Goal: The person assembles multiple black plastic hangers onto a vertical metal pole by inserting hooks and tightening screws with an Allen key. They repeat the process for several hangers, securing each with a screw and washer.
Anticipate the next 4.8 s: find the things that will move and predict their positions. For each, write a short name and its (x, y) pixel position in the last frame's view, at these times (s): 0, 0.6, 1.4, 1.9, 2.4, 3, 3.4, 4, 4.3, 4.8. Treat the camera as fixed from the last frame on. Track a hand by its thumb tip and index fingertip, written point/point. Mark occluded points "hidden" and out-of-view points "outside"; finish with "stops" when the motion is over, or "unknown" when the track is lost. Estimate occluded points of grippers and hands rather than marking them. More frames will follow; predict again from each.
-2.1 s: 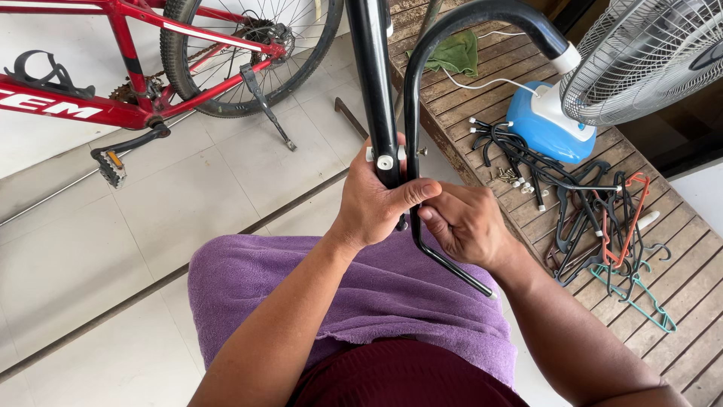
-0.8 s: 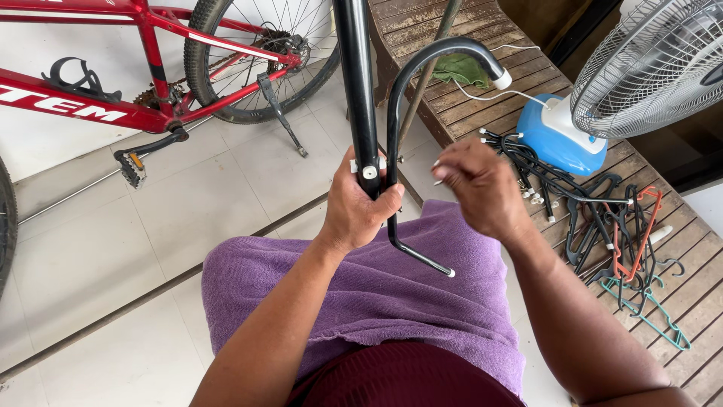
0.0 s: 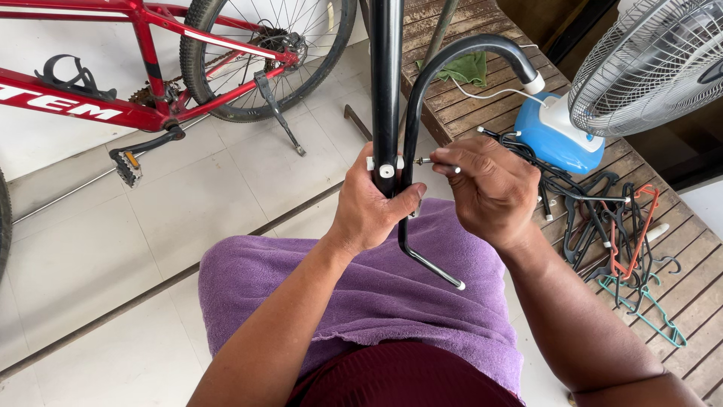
black metal pole: (386, 96) (390, 105) (410, 110) (397, 111) (388, 107) (376, 102) (393, 101) (400, 102) (391, 101) (411, 111)
black curved hook with white caps: (411, 122) (413, 132) (426, 147) (417, 146) (409, 134) (399, 129) (416, 134) (417, 146) (412, 144) (430, 157)
silver Allen key: (445, 166) (438, 184) (453, 175) (434, 182) (434, 187) (421, 184) (436, 175) (430, 198) (433, 204) (443, 187)
left hand: (424, 189)/(404, 162) (421, 201)/(403, 175) (426, 214)/(415, 170) (424, 211)/(411, 185) (416, 204)/(399, 172) (408, 189)/(391, 168) (426, 205)/(407, 173) (428, 211)/(407, 188) (422, 209)/(409, 183) (428, 224)/(419, 184)
right hand: (437, 161)/(440, 154) (447, 174)/(435, 182) (446, 188)/(455, 166) (440, 170)/(429, 167) (429, 217)/(460, 182) (420, 220)/(425, 212) (445, 187)/(452, 177) (433, 182)/(430, 219) (430, 195)/(445, 173) (451, 154)/(454, 194)

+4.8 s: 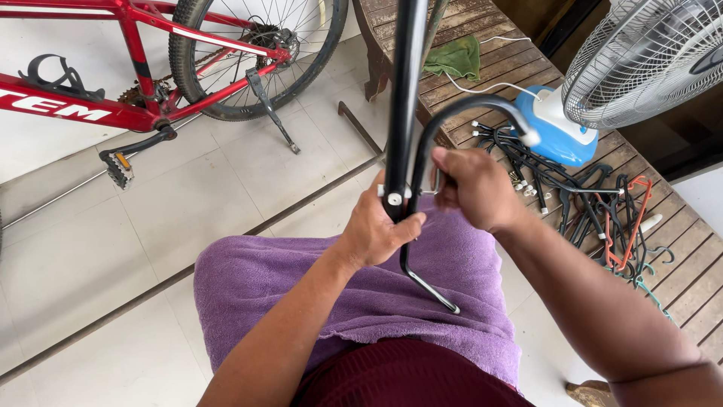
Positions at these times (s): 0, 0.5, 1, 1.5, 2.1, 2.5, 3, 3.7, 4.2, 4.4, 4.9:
black metal pole: (403, 107) (416, 109) (406, 108) (455, 115) (427, 110) (418, 108) (436, 109) (411, 111) (404, 114) (400, 115) (416, 116)
black curved hook with white caps: (423, 153) (430, 157) (425, 150) (460, 160) (440, 155) (434, 149) (447, 159) (428, 142) (424, 136) (421, 135) (433, 136)
silver Allen key: (436, 183) (438, 190) (437, 211) (455, 201) (445, 222) (441, 210) (450, 223) (443, 190) (441, 230) (439, 230) (434, 234)
left hand: (422, 220)/(412, 180) (429, 220)/(420, 181) (425, 219)/(416, 185) (437, 228)/(435, 193) (427, 222)/(425, 184) (426, 217)/(422, 176) (429, 225)/(428, 192) (425, 212)/(423, 170) (430, 194)/(413, 188) (429, 191)/(415, 183) (436, 191)/(420, 179)
right hand: (443, 150)/(447, 190) (427, 206)/(439, 185) (427, 214)/(438, 187) (452, 165)/(441, 193) (448, 181)/(440, 230) (454, 216)/(448, 202) (442, 233)/(454, 204) (443, 189)/(448, 185) (434, 235)/(439, 226) (432, 233)/(436, 223) (439, 226)/(433, 222)

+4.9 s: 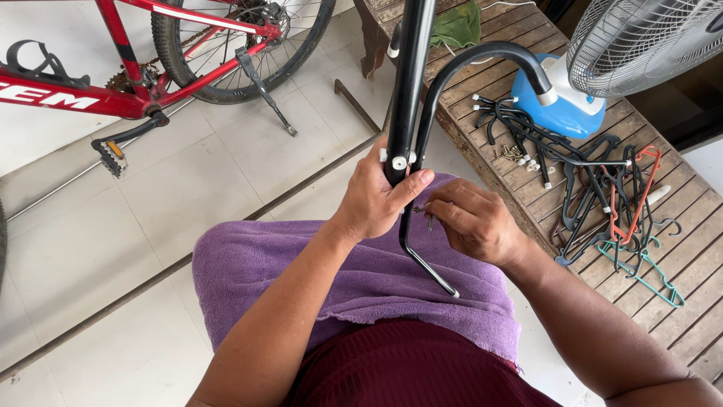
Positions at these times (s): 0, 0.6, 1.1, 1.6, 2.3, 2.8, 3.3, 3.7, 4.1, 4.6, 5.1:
black metal pole: (408, 93) (408, 92) (396, 89) (400, 88) (406, 93) (382, 93) (393, 98) (372, 94) (384, 93) (402, 96) (402, 100)
black curved hook with white caps: (427, 113) (426, 110) (419, 106) (421, 111) (424, 120) (404, 115) (415, 120) (396, 111) (406, 110) (422, 116) (422, 122)
silver Allen key: (430, 217) (429, 213) (430, 206) (425, 200) (423, 206) (416, 212) (419, 198) (413, 213) (416, 215) (430, 197) (421, 207)
left hand: (431, 172)/(414, 160) (430, 166)/(411, 155) (423, 168)/(405, 160) (425, 171)/(407, 159) (425, 177)/(407, 165) (413, 169)/(394, 160) (418, 177)/(404, 165) (407, 166)/(391, 159) (413, 167)/(395, 161) (425, 172)/(408, 163) (423, 181)/(411, 166)
right hand: (436, 208)/(430, 205) (424, 206)/(431, 204) (419, 205)/(429, 200) (412, 213)/(418, 178) (419, 234)/(425, 211) (417, 228)/(415, 232) (423, 172)/(425, 177) (417, 241)/(415, 246) (446, 212)/(442, 201) (426, 198)/(437, 178) (429, 177)/(419, 205)

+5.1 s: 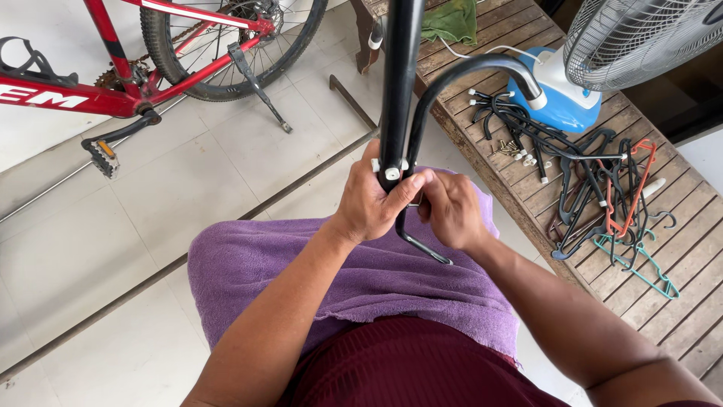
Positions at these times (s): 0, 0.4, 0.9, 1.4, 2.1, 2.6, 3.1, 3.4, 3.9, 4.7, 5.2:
black metal pole: (398, 93) (371, 94) (385, 92) (372, 85) (464, 34) outside (483, 25) (483, 23) (421, 12) (398, 23) (371, 30)
black curved hook with white caps: (419, 115) (398, 117) (408, 113) (401, 111) (492, 56) (475, 28) (506, 51) (500, 33) (445, 9) (409, 5) (381, 2)
black curved hook with white caps: (564, 155) (564, 155) (564, 155) (564, 155) (564, 155) (564, 155) (577, 161) (588, 151) (541, 118) (433, 48) (417, 55)
left hand: (421, 176)/(408, 161) (406, 176)/(391, 166) (413, 172)/(396, 164) (410, 172)/(396, 162) (499, 128)/(482, 117) (491, 108)/(484, 109) (498, 116)/(489, 98) (502, 107)/(483, 95) (460, 123)/(456, 85) (451, 136)/(434, 102) (438, 144)/(427, 119)
right hand: (426, 171)/(417, 200) (411, 179)/(404, 182) (396, 211)/(406, 186) (403, 200)/(410, 218) (473, 166)/(477, 159) (500, 155)/(497, 159) (529, 150)/(532, 147) (541, 137)/(548, 138) (526, 169)/(529, 163) (432, 165)/(439, 137) (439, 172)/(439, 140)

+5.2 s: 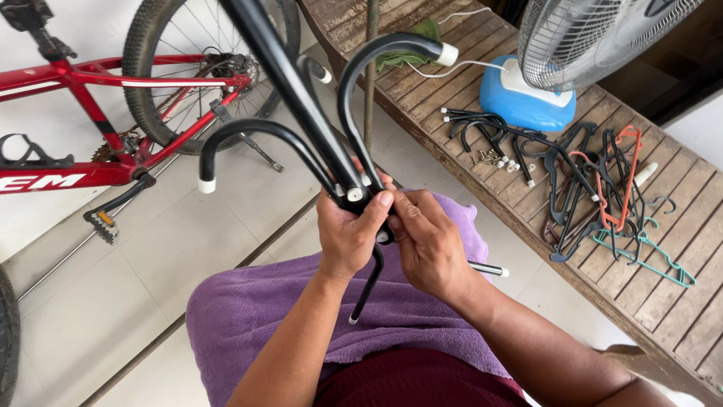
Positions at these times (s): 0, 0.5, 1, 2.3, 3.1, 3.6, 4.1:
black metal pole: (303, 102) (337, 77) (348, 52) (330, 88) (352, 100) (347, 103) (353, 107)
black curved hook with white caps: (307, 77) (356, 64) (371, 54) hidden (369, 68) (364, 74) hidden
black curved hook with white caps: (348, 119) (391, 105) (408, 81) (368, 118) (384, 132) stops
silver Allen key: hidden (425, 193) hidden (419, 178) (430, 199) stops
left hand: (386, 192)/(372, 170) (419, 182)/(406, 174) (424, 167)/(414, 164) (390, 199)/(369, 157) (401, 212)/(384, 172) (402, 215)/(383, 172) (402, 218)/(386, 177)
right hand: (394, 215)/(388, 187) (425, 214)/(421, 191) (484, 175)/(484, 169) (391, 177)/(399, 171) (403, 191)/(409, 189) stops

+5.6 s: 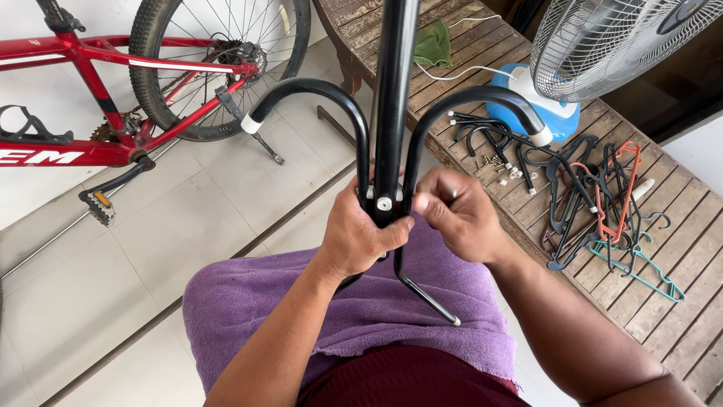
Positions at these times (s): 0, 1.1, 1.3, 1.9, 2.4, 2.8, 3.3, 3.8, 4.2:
black metal pole: (391, 111) (355, 115) (362, 116) (356, 109) (378, 109) (370, 109) (389, 102) (379, 101) (381, 102)
black curved hook with white caps: (415, 149) (387, 141) (391, 142) (382, 138) (399, 142) (394, 141) (411, 139) (401, 144) (402, 145)
silver Allen key: (452, 196) (409, 189) (411, 193) (407, 192) (413, 185) (412, 182) (431, 198) (413, 193) (418, 206)
small metal screw: hidden (397, 191) (399, 193) (390, 181) (403, 187) (402, 182) (411, 187) (405, 192) (402, 195)
left hand: (413, 224)/(402, 178) (399, 218)/(386, 179) (399, 220)/(389, 179) (394, 207)/(374, 177) (401, 215)/(387, 183) (401, 212)/(385, 182) (413, 216)/(396, 182) (403, 223)/(388, 188) (399, 224)/(385, 185)
right hand: (420, 196)/(422, 201) (414, 187)/(416, 181) (408, 190)/(419, 187) (400, 214)/(407, 177) (422, 159)/(417, 160) (418, 172)/(410, 178) (424, 219)/(448, 181) (419, 195)/(417, 196) (415, 232)/(416, 229)

